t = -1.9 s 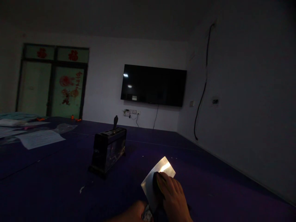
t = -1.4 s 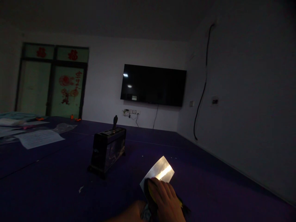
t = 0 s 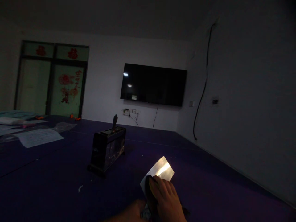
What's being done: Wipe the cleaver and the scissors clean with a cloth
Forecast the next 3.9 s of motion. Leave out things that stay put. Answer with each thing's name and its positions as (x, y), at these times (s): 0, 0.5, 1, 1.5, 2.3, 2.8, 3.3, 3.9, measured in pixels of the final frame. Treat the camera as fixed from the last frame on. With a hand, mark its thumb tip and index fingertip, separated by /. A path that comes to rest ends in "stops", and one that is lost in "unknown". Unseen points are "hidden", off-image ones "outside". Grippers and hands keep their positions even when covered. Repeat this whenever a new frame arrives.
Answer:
dark gray and yellow cloth: (154, 194) (153, 199) (154, 196) (153, 193) (153, 198) (153, 194) (151, 198) (156, 189)
left hand: outside/(155, 219) (156, 217)/(157, 221) outside/(155, 217) (155, 218)/(155, 216) (157, 215)/(156, 207) unknown
right hand: (158, 192)/(149, 180) (151, 199)/(143, 188) (159, 195)/(149, 182) (159, 193)/(150, 180) (150, 202)/(143, 187) (151, 197)/(145, 182) (148, 202)/(142, 188) (163, 188)/(154, 176)

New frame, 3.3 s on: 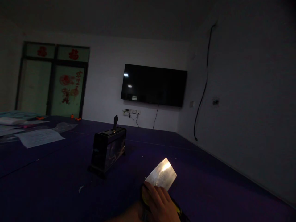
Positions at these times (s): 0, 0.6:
dark gray and yellow cloth: (152, 199) (157, 190)
right hand: (148, 204)/(143, 189) (163, 190)/(155, 177)

